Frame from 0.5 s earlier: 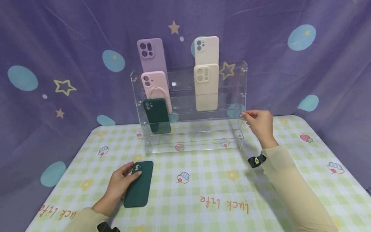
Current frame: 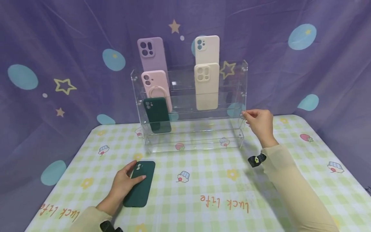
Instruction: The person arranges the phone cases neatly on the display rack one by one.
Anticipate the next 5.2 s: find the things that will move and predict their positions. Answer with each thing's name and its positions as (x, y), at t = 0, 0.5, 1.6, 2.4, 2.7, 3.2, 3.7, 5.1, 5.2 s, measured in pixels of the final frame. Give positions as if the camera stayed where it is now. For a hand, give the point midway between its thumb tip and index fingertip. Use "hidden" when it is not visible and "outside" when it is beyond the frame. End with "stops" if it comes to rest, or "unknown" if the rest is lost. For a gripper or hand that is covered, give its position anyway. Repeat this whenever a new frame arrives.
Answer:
dark green phone case: (140, 184) (139, 186) (137, 187) (160, 166) (172, 154) (183, 125) (199, 99) (209, 103) (210, 104)
left hand: (136, 168) (137, 168) (137, 161) (154, 143) (162, 132) (169, 106) (182, 80) (197, 89) (198, 89)

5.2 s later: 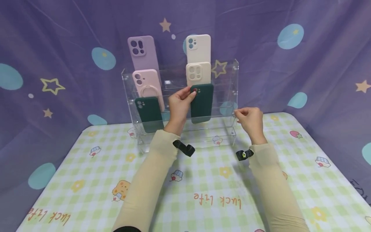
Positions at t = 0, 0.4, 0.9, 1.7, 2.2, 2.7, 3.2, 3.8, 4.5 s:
left hand: (190, 89) (191, 91) (191, 95) (189, 98) stops

